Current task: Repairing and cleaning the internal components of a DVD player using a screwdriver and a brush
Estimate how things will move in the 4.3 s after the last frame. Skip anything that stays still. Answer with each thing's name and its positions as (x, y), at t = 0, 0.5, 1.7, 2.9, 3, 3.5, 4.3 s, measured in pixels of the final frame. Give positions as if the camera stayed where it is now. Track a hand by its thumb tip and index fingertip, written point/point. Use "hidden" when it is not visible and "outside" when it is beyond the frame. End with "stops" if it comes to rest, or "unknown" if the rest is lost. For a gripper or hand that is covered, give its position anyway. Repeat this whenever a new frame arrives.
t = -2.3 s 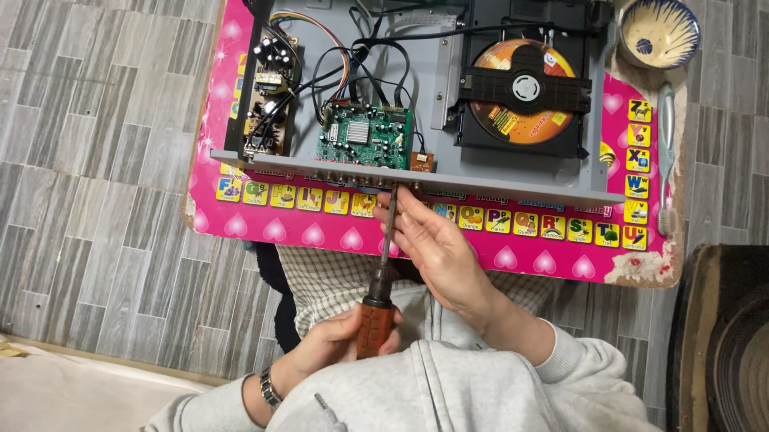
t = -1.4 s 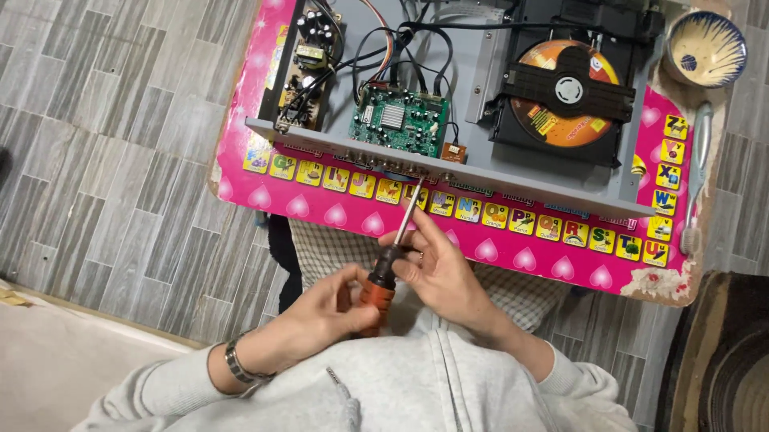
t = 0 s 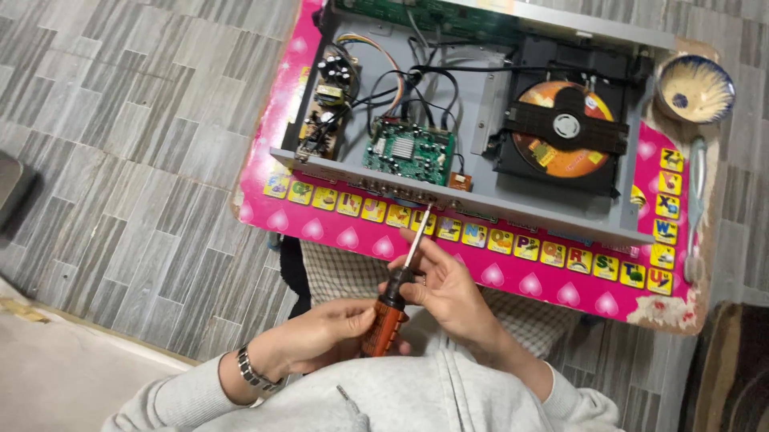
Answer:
orange-handled screwdriver: (396, 288) (413, 290) (394, 291) stops
left hand: (371, 311)/(396, 322) (384, 322)/(395, 330) (376, 334)/(375, 325) (371, 321)/(383, 330) (379, 329)/(371, 320) (380, 333)/(383, 309) (378, 326)/(385, 331)
right hand: (399, 293)/(399, 232) (429, 282)/(422, 234) (392, 311)/(391, 241) (399, 285)/(389, 240) stops

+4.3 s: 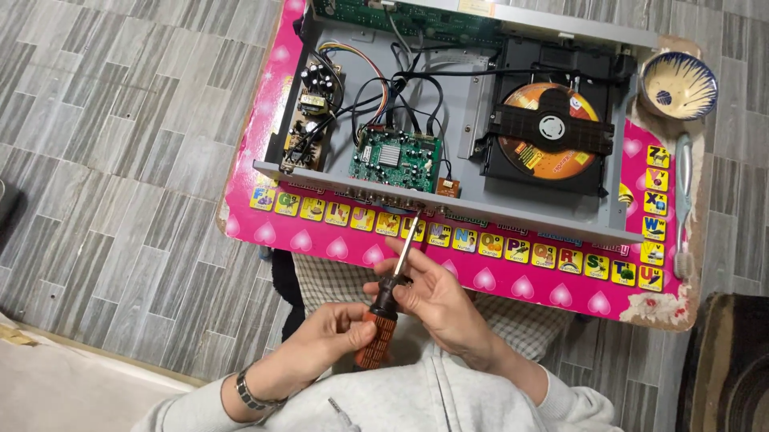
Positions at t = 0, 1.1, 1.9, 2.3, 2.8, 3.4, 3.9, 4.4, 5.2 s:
orange-handled screwdriver: (388, 294) (391, 294) (395, 295) (398, 295) (396, 296) (397, 296) (402, 298) (413, 304) (430, 292)
left hand: (376, 331)/(383, 336) (379, 332)/(375, 335) (378, 333)/(392, 332) (382, 338)/(397, 336) (382, 345)/(390, 327) (386, 342)/(386, 324) (382, 335)/(397, 337) (394, 340)/(394, 347) (411, 347)/(416, 339)
right hand: (395, 292)/(386, 240) (399, 286)/(385, 242) (398, 289)/(387, 243) (399, 287)/(386, 242) (399, 288)/(388, 243) (401, 289)/(390, 242) (395, 296)/(391, 242) (419, 301)/(405, 269) (443, 280)/(429, 249)

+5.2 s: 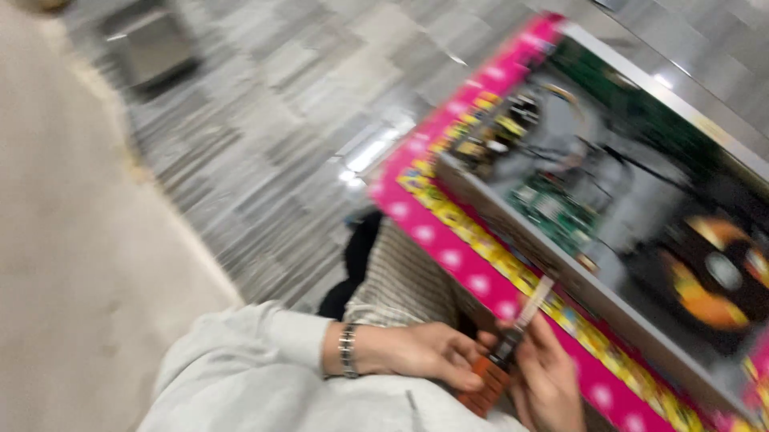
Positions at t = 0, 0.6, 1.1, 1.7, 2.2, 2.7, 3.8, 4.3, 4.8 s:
orange-handled screwdriver: (508, 346) (484, 341) (478, 338) (486, 340) (473, 336) (480, 337) (458, 316) outside (748, 373)
left hand: (473, 386)/(477, 381) (457, 371)/(465, 384) (451, 360)/(466, 374) (456, 355)/(469, 383) (439, 370)/(446, 367) (453, 376)/(463, 381) (422, 363)/(434, 342) (438, 374)/(459, 364) (425, 355)/(441, 345)
right hand: (523, 342)/(518, 306) (502, 341)/(500, 300) (505, 340)/(499, 297) (502, 345)/(506, 294) (506, 342)/(508, 294) (490, 343)/(498, 294) (497, 357)/(502, 325) outside (739, 378)/outside

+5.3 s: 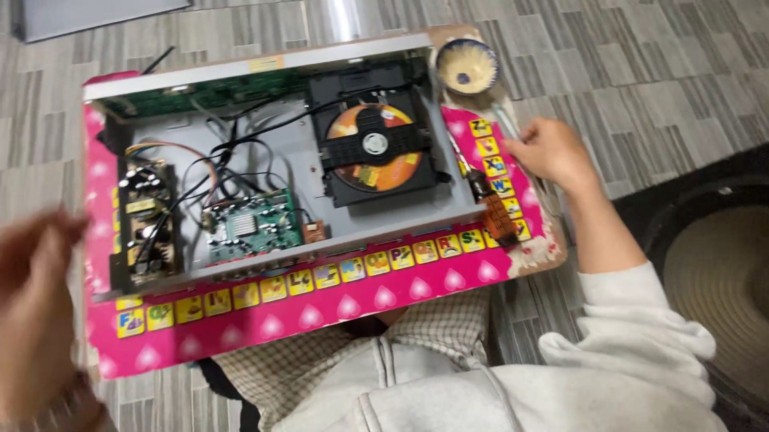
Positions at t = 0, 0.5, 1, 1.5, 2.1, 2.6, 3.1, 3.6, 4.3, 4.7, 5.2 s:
light blue toothbrush: (524, 162) (491, 167) (470, 168) (470, 152) (467, 166) (439, 135) (447, 95) (501, 159) (434, 228) (431, 218) (379, 240)
open DVD player: (282, 166) (288, 172) (304, 178) (318, 170) (271, 195) (248, 160) (259, 154) (233, 148) (243, 152) (246, 144) (237, 141)
left hand: (56, 240)/(59, 219) (58, 143)/(82, 179) (34, 137)/(99, 158) (73, 165)/(96, 141) (95, 174)/(98, 156) (49, 181)/(40, 156) outside (62, 216)/(42, 193) (70, 221)/(55, 196) (76, 221)/(55, 193) (13, 196)/(37, 178)
right hand: (508, 148)/(529, 150) (493, 138)/(474, 142) (475, 139)/(456, 147) (480, 135)/(469, 148) (470, 142)/(452, 147) (446, 112)/(431, 122) (477, 69)/(455, 78) (491, 163)/(513, 147) (432, 221)/(422, 221) (427, 215)/(422, 203) (387, 239)/(375, 233)

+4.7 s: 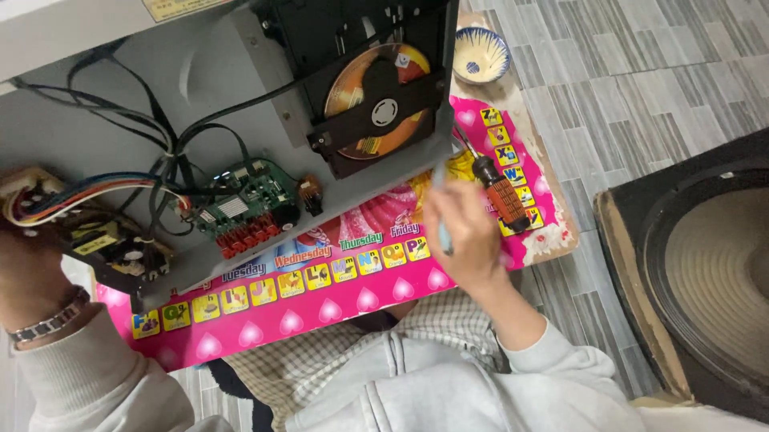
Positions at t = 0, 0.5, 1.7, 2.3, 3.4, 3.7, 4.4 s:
light blue toothbrush: (441, 208) (393, 229) (388, 225) (390, 208) (416, 217) (387, 227) (396, 216)
open DVD player: (237, 134) (230, 129) (236, 158) (239, 159) (245, 153) (246, 160) (251, 157)
left hand: (52, 218)/(27, 188) outside/(6, 171) outside outside outside outside outside
right hand: (432, 205)/(427, 193) (392, 231)/(379, 225) (394, 235)/(383, 226) (396, 215)/(383, 207) (416, 226)/(414, 216) (393, 236)/(389, 226) (402, 226)/(395, 210)

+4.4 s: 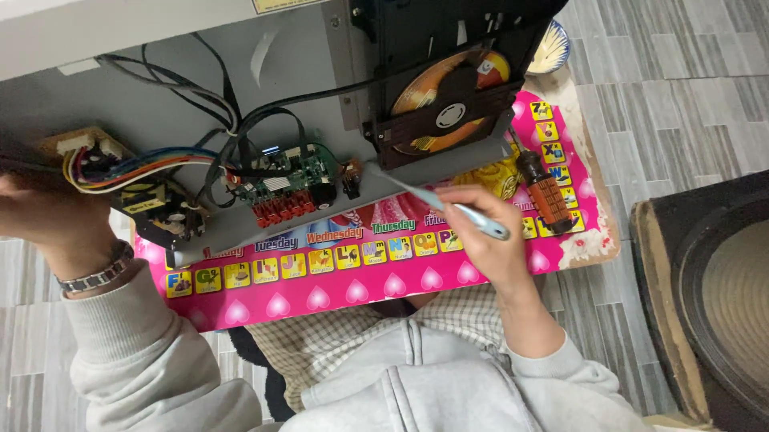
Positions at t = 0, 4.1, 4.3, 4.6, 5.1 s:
light blue toothbrush: (441, 202) (517, 179) (471, 184) (502, 185) (420, 227)
right hand: (446, 214)/(441, 195) (523, 145)/(503, 184) (484, 154)/(464, 185) (518, 163)/(498, 182) (426, 212)/(414, 226)

